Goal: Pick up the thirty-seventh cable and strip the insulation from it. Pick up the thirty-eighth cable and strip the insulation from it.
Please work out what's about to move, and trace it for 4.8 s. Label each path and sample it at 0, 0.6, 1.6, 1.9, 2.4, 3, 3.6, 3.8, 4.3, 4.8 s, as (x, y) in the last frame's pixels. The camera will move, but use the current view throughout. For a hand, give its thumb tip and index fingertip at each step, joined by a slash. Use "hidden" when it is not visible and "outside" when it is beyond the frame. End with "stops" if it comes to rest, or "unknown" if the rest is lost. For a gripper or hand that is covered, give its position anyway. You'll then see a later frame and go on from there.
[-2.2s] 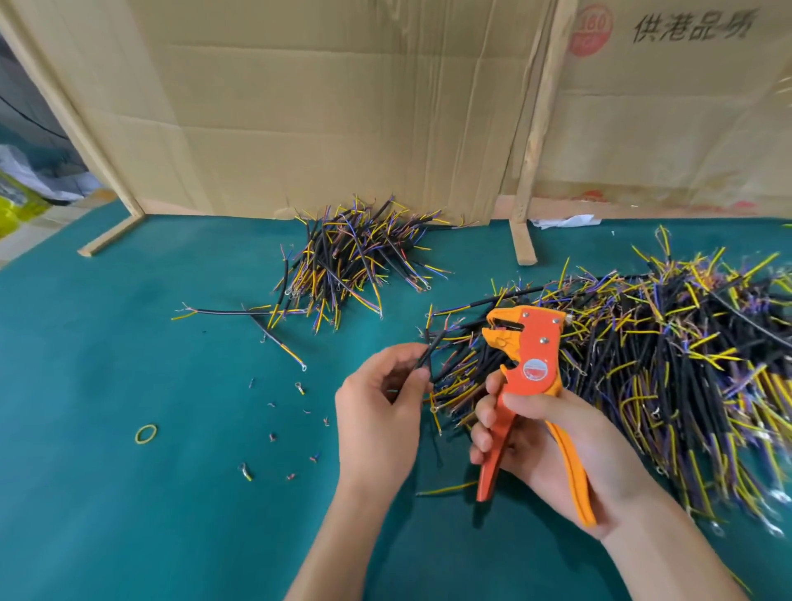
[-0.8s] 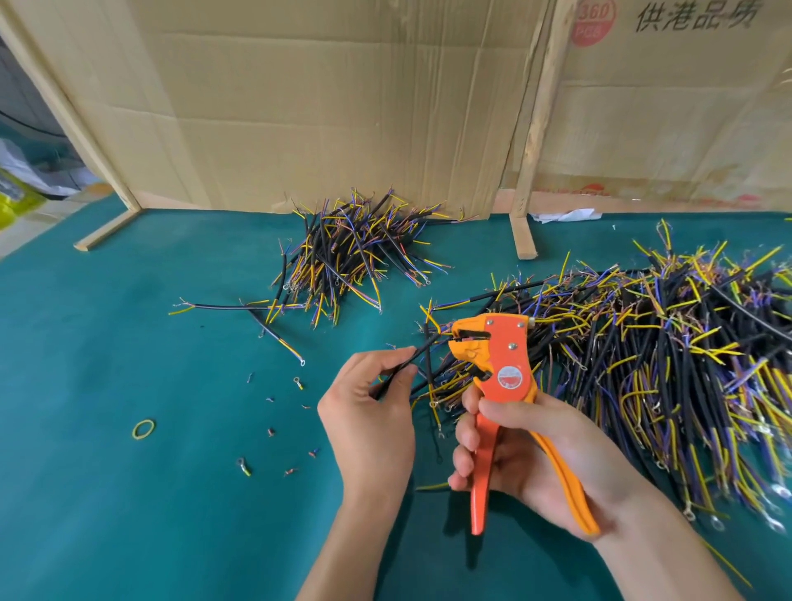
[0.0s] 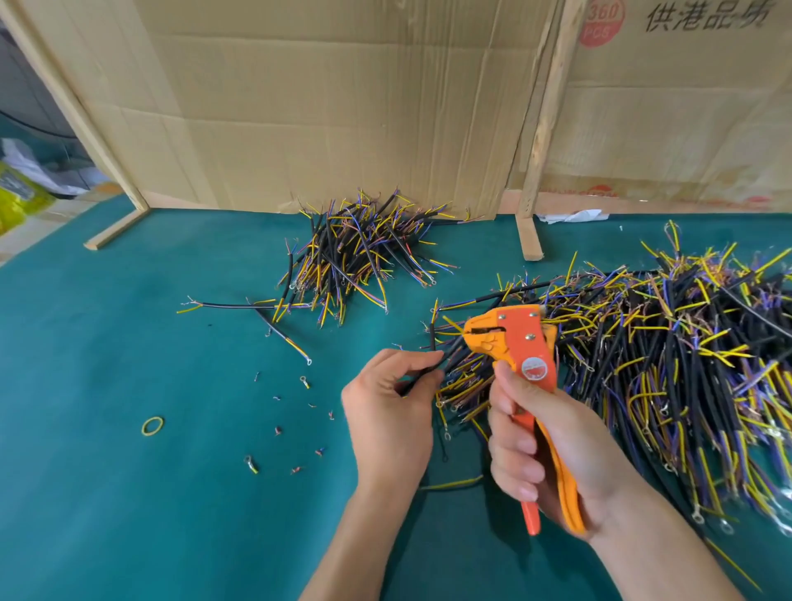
orange wire stripper: (533, 368) (531, 363) (535, 362) (532, 360) (543, 358) (541, 362) (584, 350) (566, 358) (567, 358) (558, 351)
black sleeved cable: (233, 306) (233, 306) (198, 180) (414, 285) (439, 326) (456, 327) (454, 329) (462, 330) (469, 333) hidden
black sleeved cable: (275, 328) (275, 328) (275, 328) (275, 328) (275, 328) (275, 328) (275, 328) (275, 328) (275, 328) (241, 311)
left hand: (437, 373)/(446, 356) (187, 348)/(161, 332) (202, 186)/(202, 194) (414, 306)/(432, 279) (445, 323)/(455, 320) (453, 328)/(468, 326) (448, 329)/(466, 342) (452, 330)/(467, 351) (459, 337)/(466, 361) (265, 337)/(260, 324)
right hand: (495, 366)/(504, 409) (490, 386)/(481, 382) (494, 387)/(477, 375) (499, 394)/(488, 357) (518, 363)/(483, 342) (500, 394)/(473, 362) (529, 358)/(499, 349) (529, 381)/(485, 371) (516, 371)/(480, 373) (530, 382)/(495, 349)

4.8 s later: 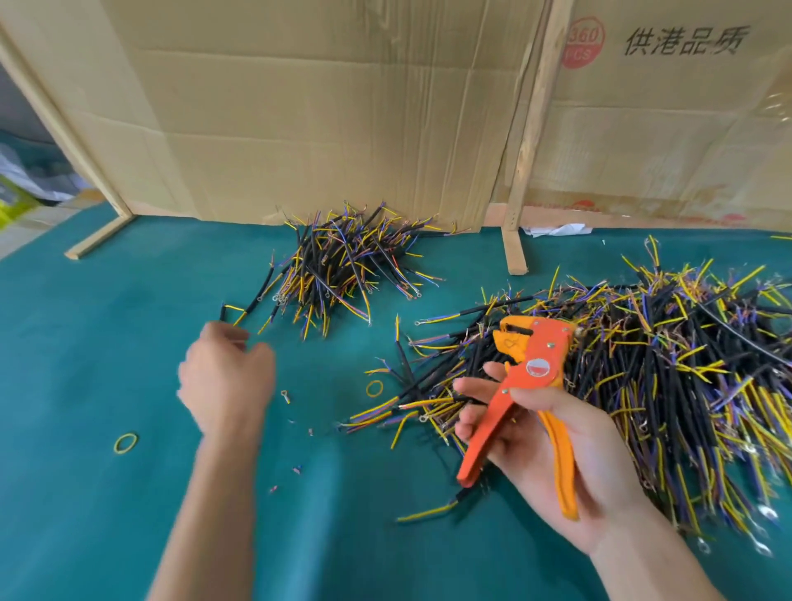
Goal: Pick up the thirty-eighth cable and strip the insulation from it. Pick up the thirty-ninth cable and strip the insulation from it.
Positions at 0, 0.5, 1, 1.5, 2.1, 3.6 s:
orange wire stripper: (537, 368) (521, 371) (534, 369) (541, 371) (540, 376) (515, 386)
black sleeved cable: (222, 325) (172, 301) (443, 342) (426, 344) (430, 356) (422, 367)
left hand: (246, 351)/(241, 338) (168, 326)/(175, 330) (434, 356)/(445, 352) (421, 357)/(425, 352) (432, 363)/(432, 362) (427, 363)/(435, 354)
right hand: (509, 400)/(476, 365) (498, 413)/(477, 369) (514, 383)/(480, 357) (469, 347)/(443, 327) (502, 391)/(463, 373) (471, 417)/(442, 396)

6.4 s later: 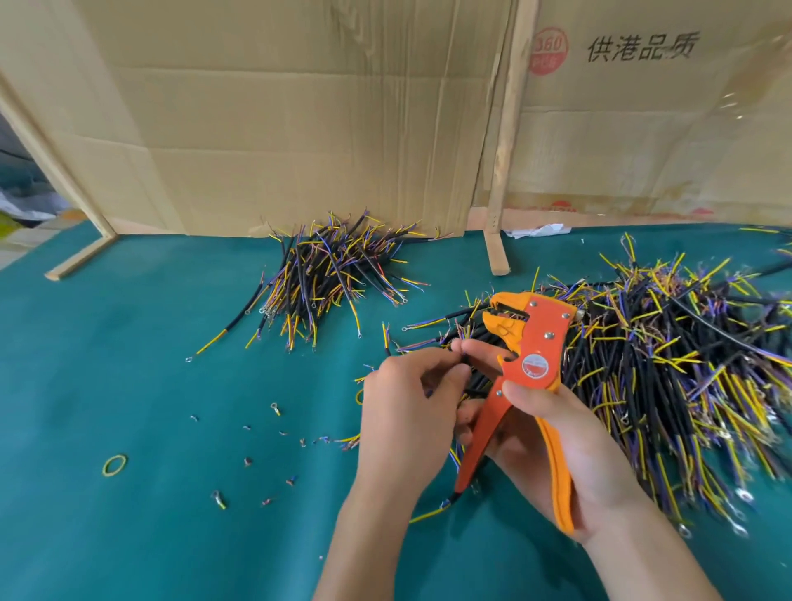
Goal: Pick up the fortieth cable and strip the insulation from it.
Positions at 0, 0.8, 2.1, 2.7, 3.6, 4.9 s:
orange wire stripper: (535, 366) (514, 377) (478, 396) (480, 398) (527, 380) hidden
black sleeved cable: (439, 369) (411, 371) (395, 368) (400, 371) (387, 381) hidden
left hand: (461, 367)/(471, 368) (414, 370)/(430, 355) (395, 367)/(413, 355) (402, 370)/(421, 364) (411, 369)/(415, 370) (413, 286)/(419, 280)
right hand: (497, 393)/(457, 352) (480, 400)/(449, 368) (444, 435)/(426, 408) (440, 420)/(425, 411) (492, 404)/(463, 381) unknown

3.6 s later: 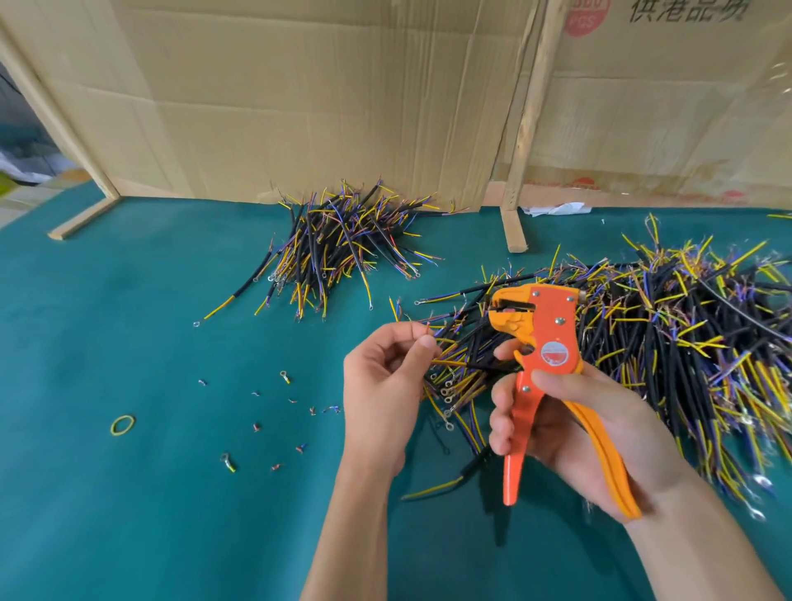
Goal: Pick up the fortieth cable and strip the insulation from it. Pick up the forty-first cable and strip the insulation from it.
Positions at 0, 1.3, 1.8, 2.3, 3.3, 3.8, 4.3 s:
orange wire stripper: (553, 354) hidden hidden (577, 341) (531, 367) (530, 360) (545, 341)
black sleeved cable: hidden hidden (377, 278) (414, 412) (428, 344) (428, 350) (408, 339)
left hand: (427, 341)/(432, 342) (431, 257)/(437, 252) (363, 300)/(364, 312) (412, 435)/(407, 432) (435, 340)/(451, 334) (438, 344)/(452, 336) (423, 325)/(435, 327)

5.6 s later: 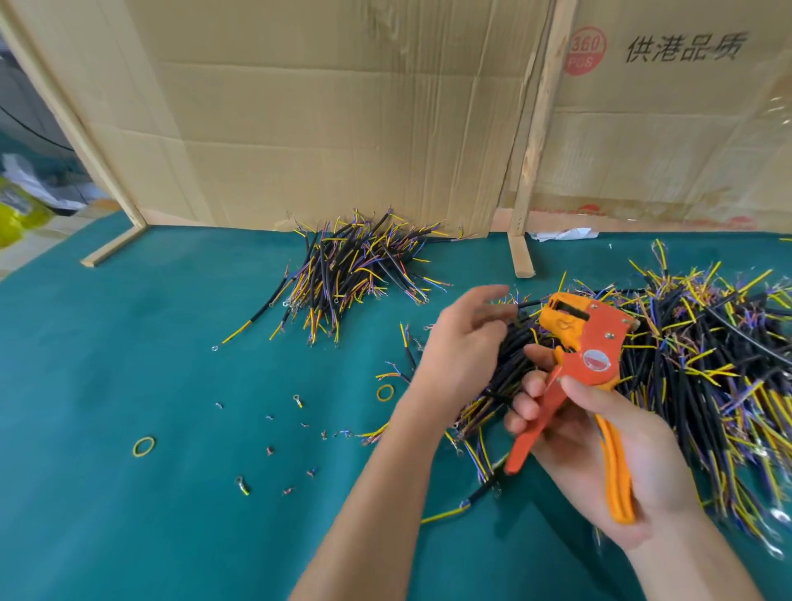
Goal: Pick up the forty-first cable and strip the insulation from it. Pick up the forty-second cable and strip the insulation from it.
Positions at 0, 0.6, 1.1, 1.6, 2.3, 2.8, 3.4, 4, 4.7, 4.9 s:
orange wire stripper: (595, 361) (547, 371) (579, 363) (562, 366) (557, 372) (527, 388) (570, 370) (526, 388) (573, 368) (546, 375)
black sleeved cable: hidden (305, 266) (446, 382) (469, 383) (424, 357) (429, 365) (421, 365) (420, 364) hidden hidden
left hand: (491, 330)/(514, 298) (312, 300)/(307, 304) (442, 408)/(437, 412) (489, 381)/(493, 368) (430, 353)/(441, 352) (433, 359)/(449, 356) (433, 358)/(441, 355) (433, 359)/(451, 352) (360, 278)/(372, 266) (249, 322)/(238, 317)
right hand: (551, 383)/(514, 351) (514, 413)/(475, 374) (533, 399)/(504, 355) (517, 404)/(495, 352) (519, 406)/(487, 363) (489, 450)/(457, 404) (523, 398)/(489, 366) (488, 447)/(458, 403) (522, 399)/(497, 357) (502, 413)/(476, 368)

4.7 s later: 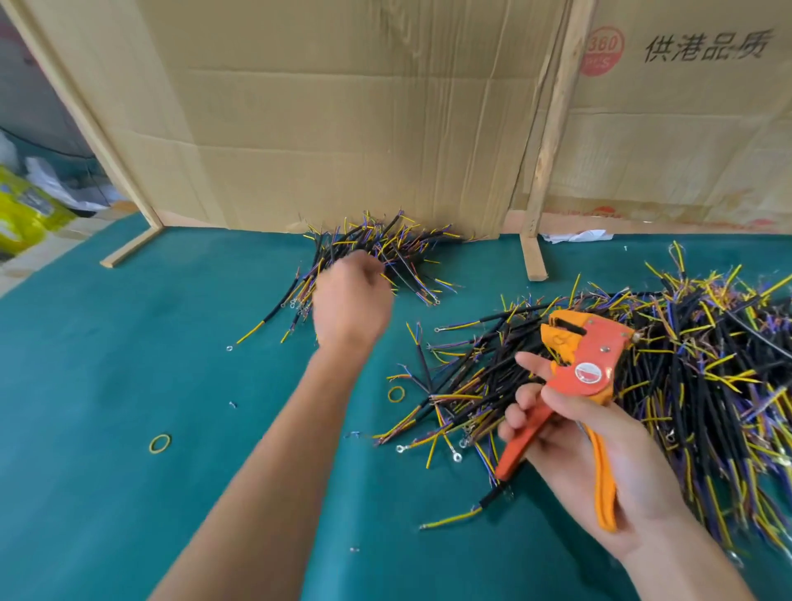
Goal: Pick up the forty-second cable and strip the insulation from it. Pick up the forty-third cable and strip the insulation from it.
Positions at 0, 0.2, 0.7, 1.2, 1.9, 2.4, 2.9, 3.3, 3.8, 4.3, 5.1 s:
orange wire stripper: (588, 373) (561, 379) (554, 379) (589, 370) (586, 372) (544, 393) (579, 381) (556, 386) (558, 392) (615, 371) (569, 377)
black sleeved cable: (276, 309) (275, 309) (382, 340) (478, 397) (467, 367) (444, 368) (425, 373) (440, 370) (446, 376) hidden hidden
left hand: (372, 279)/(384, 268) (262, 323)/(251, 317) (360, 367)/(361, 370) (475, 411)/(481, 392) (478, 368)/(483, 354) (454, 363)/(466, 354) (441, 361)/(453, 353) (458, 353)/(464, 351) (463, 361)/(474, 358) (382, 281)/(387, 268) (337, 306)/(342, 318)
right hand: (536, 404)/(510, 360) (516, 417)/(489, 371) (515, 421)/(483, 375) (537, 402)/(516, 359) (538, 406)/(516, 355) (509, 442)/(476, 405) (527, 394)/(488, 382) (522, 420)/(488, 397) (509, 416)/(485, 408) (569, 387)/(533, 357) (525, 411)/(493, 375)

